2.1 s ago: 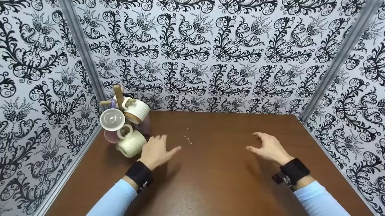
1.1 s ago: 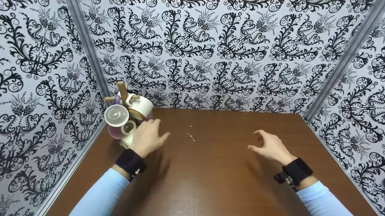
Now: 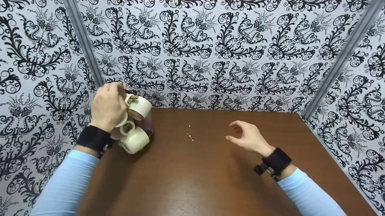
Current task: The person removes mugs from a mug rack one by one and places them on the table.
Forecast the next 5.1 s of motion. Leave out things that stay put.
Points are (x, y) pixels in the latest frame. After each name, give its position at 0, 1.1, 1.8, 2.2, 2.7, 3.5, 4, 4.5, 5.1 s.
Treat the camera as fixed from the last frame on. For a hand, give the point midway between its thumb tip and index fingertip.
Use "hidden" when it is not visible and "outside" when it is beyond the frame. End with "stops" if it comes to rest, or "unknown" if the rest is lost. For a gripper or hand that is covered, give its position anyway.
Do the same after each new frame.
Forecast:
wooden mug rack with hanging mugs: (128, 115) (130, 115) (128, 115) (128, 114) (128, 113) (140, 112) (154, 111) (170, 109) (184, 108)
white ribbed mug: (139, 107) (139, 107) (139, 107) (139, 109) (138, 109) (150, 107) (164, 105) (181, 103) (195, 101)
cream mug with ring handle: (134, 140) (134, 140) (134, 140) (134, 140) (134, 140) (148, 137) (161, 135) (176, 132) (189, 131)
left hand: (121, 94) (111, 105) (112, 106) (113, 106) (114, 105) (127, 103) (143, 101) (161, 98) (176, 95)
right hand: (230, 133) (172, 108) (140, 99) (134, 100) (134, 100) (147, 98) (161, 96) (180, 94) (194, 92)

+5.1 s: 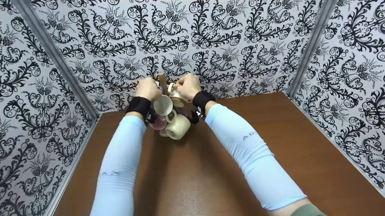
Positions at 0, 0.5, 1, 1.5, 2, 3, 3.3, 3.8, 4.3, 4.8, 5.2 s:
wooden mug rack with hanging mugs: (169, 105) (176, 104) stops
white ribbed mug: (179, 97) (187, 94) (187, 94) (186, 95) (186, 95) (189, 93) (189, 94) (190, 93) (195, 90) (198, 91) (198, 92)
left hand: (158, 93) (167, 89) (167, 92) (163, 95) (151, 113) (160, 138) (160, 141) (159, 144) (160, 144) (162, 146) (163, 147)
right hand: (177, 88) (186, 84) (190, 83) (191, 88) (189, 87) (189, 90) (188, 91) (188, 88) (193, 86) (195, 87) (195, 89)

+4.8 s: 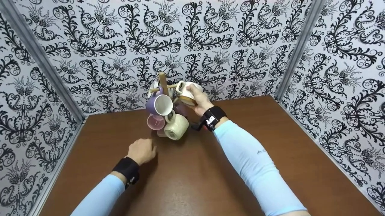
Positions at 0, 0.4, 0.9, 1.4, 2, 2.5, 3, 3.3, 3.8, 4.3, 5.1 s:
white ribbed mug: (190, 94) (190, 95) (189, 98) (187, 105) (186, 119) (183, 129) (182, 133) (181, 135) (178, 142) (173, 145) (159, 144)
left hand: (153, 149) (154, 151) (157, 147) (158, 143) (162, 138) (169, 133) (172, 141) (170, 142) (166, 148) (161, 151) (145, 152)
right hand: (188, 90) (187, 92) (185, 97) (183, 103) (183, 118) (180, 129) (178, 133) (177, 135) (175, 142) (178, 147) (191, 150)

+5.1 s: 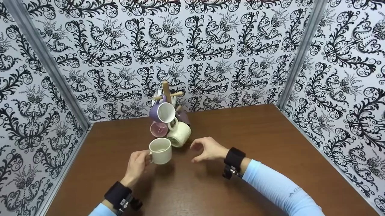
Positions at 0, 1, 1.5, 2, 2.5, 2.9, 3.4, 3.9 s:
white ribbed mug: (161, 151) (128, 144) (110, 150) (102, 157) (101, 159) stops
left hand: (148, 159) (119, 156) (102, 161) (94, 167) (92, 171) (95, 173) (89, 165) (112, 154)
right hand: (193, 157) (200, 146) (202, 146) (202, 146) (202, 143) (202, 141) (202, 136) (198, 136)

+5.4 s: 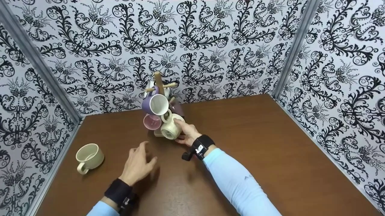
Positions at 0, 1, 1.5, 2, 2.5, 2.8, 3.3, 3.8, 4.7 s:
cream mug with ring handle: (172, 127) (178, 125) (179, 125) (181, 125) (183, 125) (184, 125) (186, 128) (185, 132) (183, 136)
left hand: (153, 153) (159, 153) (157, 151) (158, 151) (159, 151) (160, 150) (162, 147) (162, 142) (165, 142)
right hand: (178, 124) (177, 123) (178, 121) (180, 121) (181, 120) (181, 121) (182, 124) (185, 128) (182, 134)

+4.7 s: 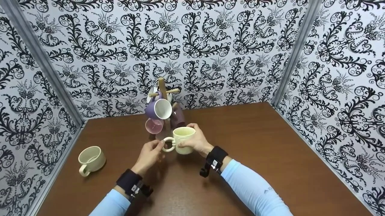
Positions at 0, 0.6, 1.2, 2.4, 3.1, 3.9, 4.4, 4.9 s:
cream mug with ring handle: (184, 140) (182, 143) (180, 146) (165, 144) (144, 144) (126, 147) (121, 149) (121, 150)
left hand: (166, 146) (164, 153) (165, 154) (157, 154) (138, 157) (122, 160) (117, 162) (117, 164)
right hand: (183, 138) (181, 142) (179, 144) (187, 148) (192, 149) (196, 149) stops

